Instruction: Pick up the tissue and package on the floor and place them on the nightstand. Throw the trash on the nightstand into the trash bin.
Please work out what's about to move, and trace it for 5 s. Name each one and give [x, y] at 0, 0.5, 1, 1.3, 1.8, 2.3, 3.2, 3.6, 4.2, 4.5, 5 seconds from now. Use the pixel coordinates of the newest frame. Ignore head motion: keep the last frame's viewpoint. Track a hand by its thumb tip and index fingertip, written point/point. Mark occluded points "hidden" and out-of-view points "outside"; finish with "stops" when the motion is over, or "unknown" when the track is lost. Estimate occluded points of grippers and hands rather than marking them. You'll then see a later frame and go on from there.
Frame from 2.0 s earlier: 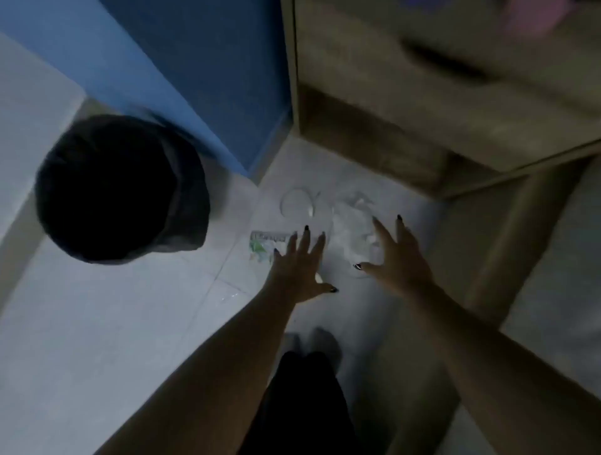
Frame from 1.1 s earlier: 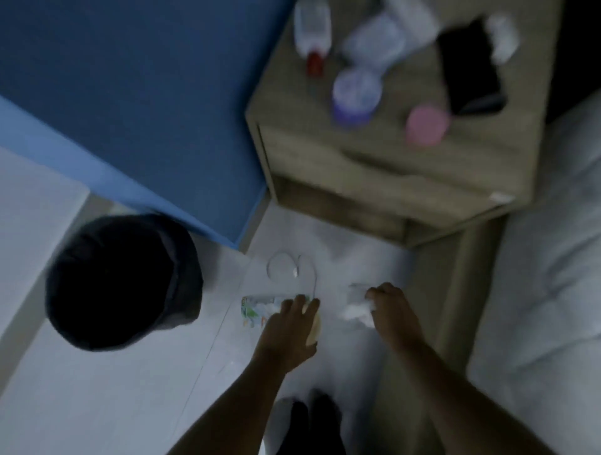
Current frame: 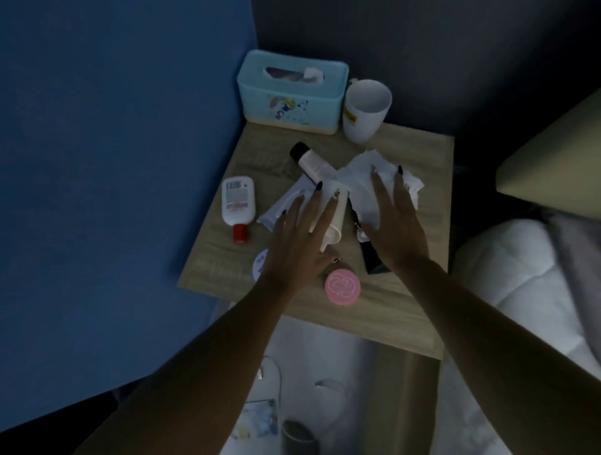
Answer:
white paper cup: [332, 212] [329, 230] stops
colorful flat package: [255, 419] [255, 419] [255, 419] [255, 419] [251, 431] [157, 319] [267, 155] [276, 164] stops
white charging cable: [279, 380] [279, 380] [279, 380] [279, 380] [282, 426] outside [370, 179] [358, 214] [354, 202] [356, 222] [395, 255]
left hand: [336, 256]/[330, 198] [277, 297]/[246, 230] [232, 428]/[221, 381] [236, 450]/[238, 398] [230, 444]/[227, 422] [122, 359]/[105, 325] [275, 144]/[243, 132] [280, 160]/[243, 136] [249, 131]/[251, 141] [279, 177]/[284, 185] [389, 293]/[373, 293]
right hand: [362, 218]/[377, 168] [346, 263]/[357, 210] [308, 437]/[318, 404] [290, 443]/[298, 412] [291, 442]/[298, 444] outside [365, 33]/[368, 37] [354, 71]/[353, 64] [371, 89]/[379, 111] [385, 96]/[403, 116] [446, 185]/[460, 203]

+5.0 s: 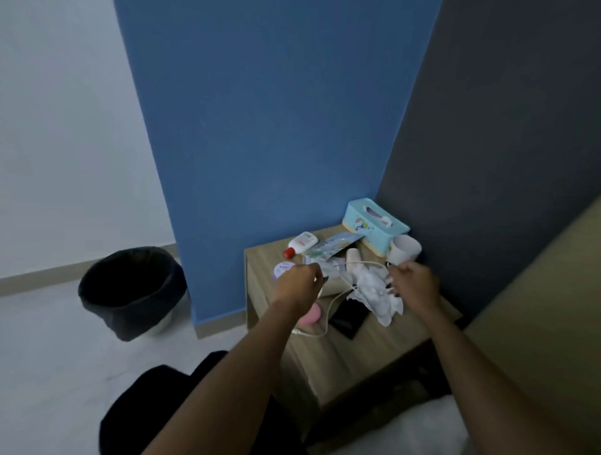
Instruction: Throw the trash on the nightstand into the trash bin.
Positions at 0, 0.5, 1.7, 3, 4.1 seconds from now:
crumpled white tissue: [376, 293] [376, 293] [384, 222] [371, 228] [134, 264]
white paper cup: [333, 285] [333, 285] [303, 235] [313, 215] [111, 268]
white charging cable: [346, 290] [349, 287] [351, 249] [340, 270] [340, 270]
left hand: [321, 274]/[317, 278] [337, 267]/[318, 243] [315, 253]/[328, 221] [296, 227]/[307, 193] [97, 273]/[95, 255]
right hand: [389, 268]/[393, 284] [394, 273]/[401, 274] [408, 212]/[401, 204] [387, 204]/[381, 200] [136, 241]/[129, 242]

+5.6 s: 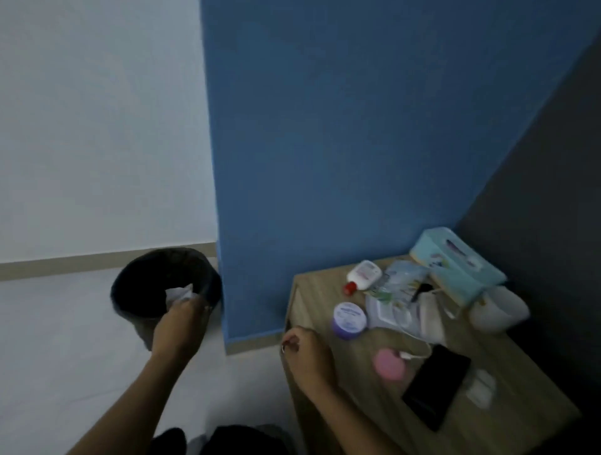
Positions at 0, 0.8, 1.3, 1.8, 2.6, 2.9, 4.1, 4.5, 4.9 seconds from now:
colorful flat package: [398, 282] [390, 289] [393, 291] [393, 266] [260, 360] [200, 320] [172, 301] [172, 301] hidden
left hand: [205, 309]/[203, 311] [339, 284]/[334, 268] [337, 283]/[334, 267] [331, 287]/[327, 268] [157, 329]/[160, 314] [124, 293]/[128, 296] [126, 300]/[111, 293] [120, 303]/[121, 294] [166, 330]/[164, 318]
right hand: [291, 346]/[287, 345] [400, 266]/[414, 264] [385, 267]/[413, 260] [387, 250]/[406, 234] [234, 349]/[251, 316] [174, 313]/[189, 294] [162, 284]/[171, 279] [176, 287]/[178, 289] [252, 333]/[254, 330]

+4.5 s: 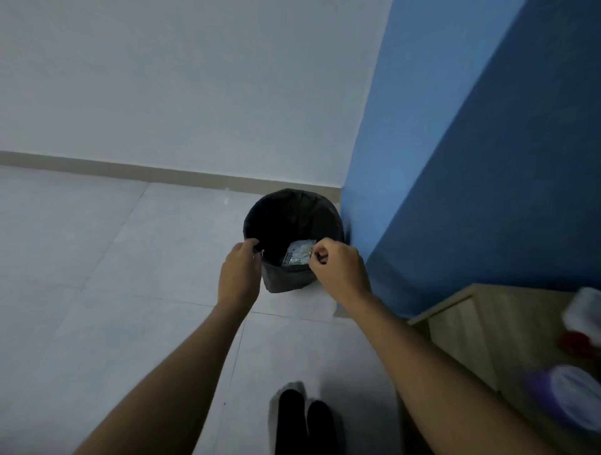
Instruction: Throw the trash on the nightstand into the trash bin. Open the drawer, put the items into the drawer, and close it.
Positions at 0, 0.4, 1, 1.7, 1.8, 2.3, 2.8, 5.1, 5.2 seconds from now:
wooden nightstand drawer: [462, 340] [462, 340] [462, 340] [428, 394] [427, 396] [424, 396] [416, 412] outside outside
round purple jar: [568, 396] [568, 396] [568, 396] [568, 396] [568, 396] [568, 396] [568, 396] [390, 350] [392, 353]
left hand: [255, 254]/[256, 242] [317, 335]/[313, 312] outside/[498, 435] outside/[498, 414] outside/[497, 420] [475, 443]/[462, 428] [390, 431]/[377, 419] [377, 319]/[364, 292] [377, 318]/[362, 292]
right hand: [316, 254]/[317, 256] [437, 388]/[436, 379] outside outside outside outside outside [385, 360]/[414, 327] [417, 374]/[449, 342]

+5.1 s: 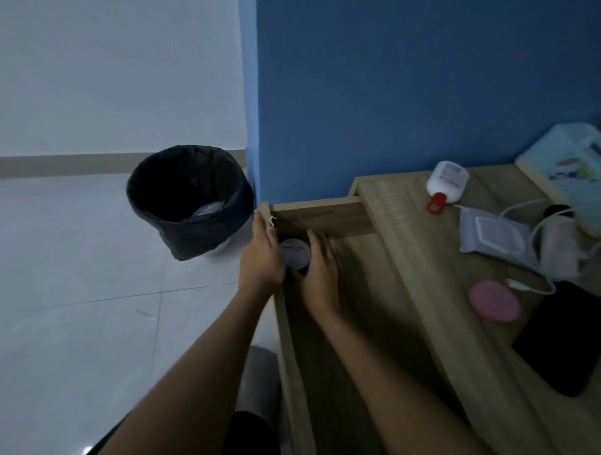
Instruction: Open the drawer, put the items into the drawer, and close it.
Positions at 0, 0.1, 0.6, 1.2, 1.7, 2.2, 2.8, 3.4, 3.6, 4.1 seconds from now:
round pink tin: [494, 301] [494, 301] [496, 298] [456, 273] [335, 244] [324, 251] [332, 255] stops
black smartphone: [562, 338] [562, 338] [562, 338] [562, 338] [562, 338] [562, 338] [562, 338] [576, 320] [578, 322] [463, 285]
left hand: [271, 223]/[257, 206] [271, 222]/[256, 207] [276, 222]/[259, 208] [275, 223]/[257, 208] [276, 222]/[259, 207] [275, 222]/[259, 207] [277, 237]/[265, 240] [297, 295]/[284, 270] [297, 291]/[282, 266] [299, 277]/[287, 268]
right hand: [291, 266]/[313, 229] [316, 260]/[337, 222] [481, 293]/[517, 280] [441, 273]/[467, 246] [324, 249]/[336, 232] [321, 260]/[330, 241] [372, 231]/[373, 216] [532, 333]/[598, 311] [540, 340]/outside [431, 327]/[504, 266]

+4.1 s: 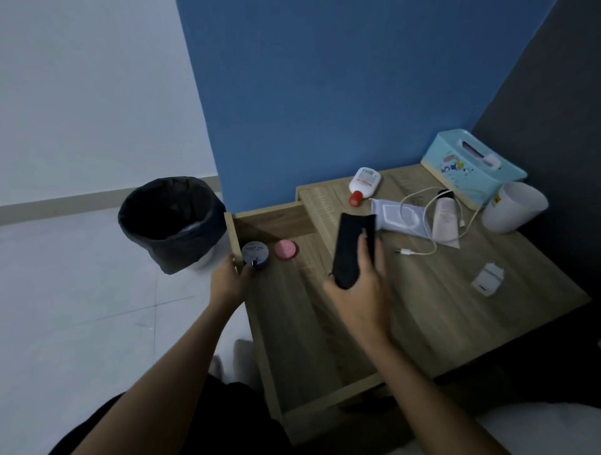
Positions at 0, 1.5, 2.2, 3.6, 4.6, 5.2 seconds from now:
black smartphone: [353, 250] [257, 296] [268, 294] stops
lavender wet wipes pack: [401, 218] [401, 218] [382, 214] [286, 269] [300, 289] [300, 289]
left hand: [250, 263]/[242, 259] [233, 249]/[233, 248] [241, 247]/[237, 239] [239, 248]/[229, 236] [237, 249]/[230, 240] [247, 245]/[239, 236]
right hand: [328, 276]/[364, 231] [257, 282]/[264, 257] [388, 236]/[381, 198] [275, 270]/[298, 250] [354, 251]/[357, 241] [360, 254]/[359, 240]

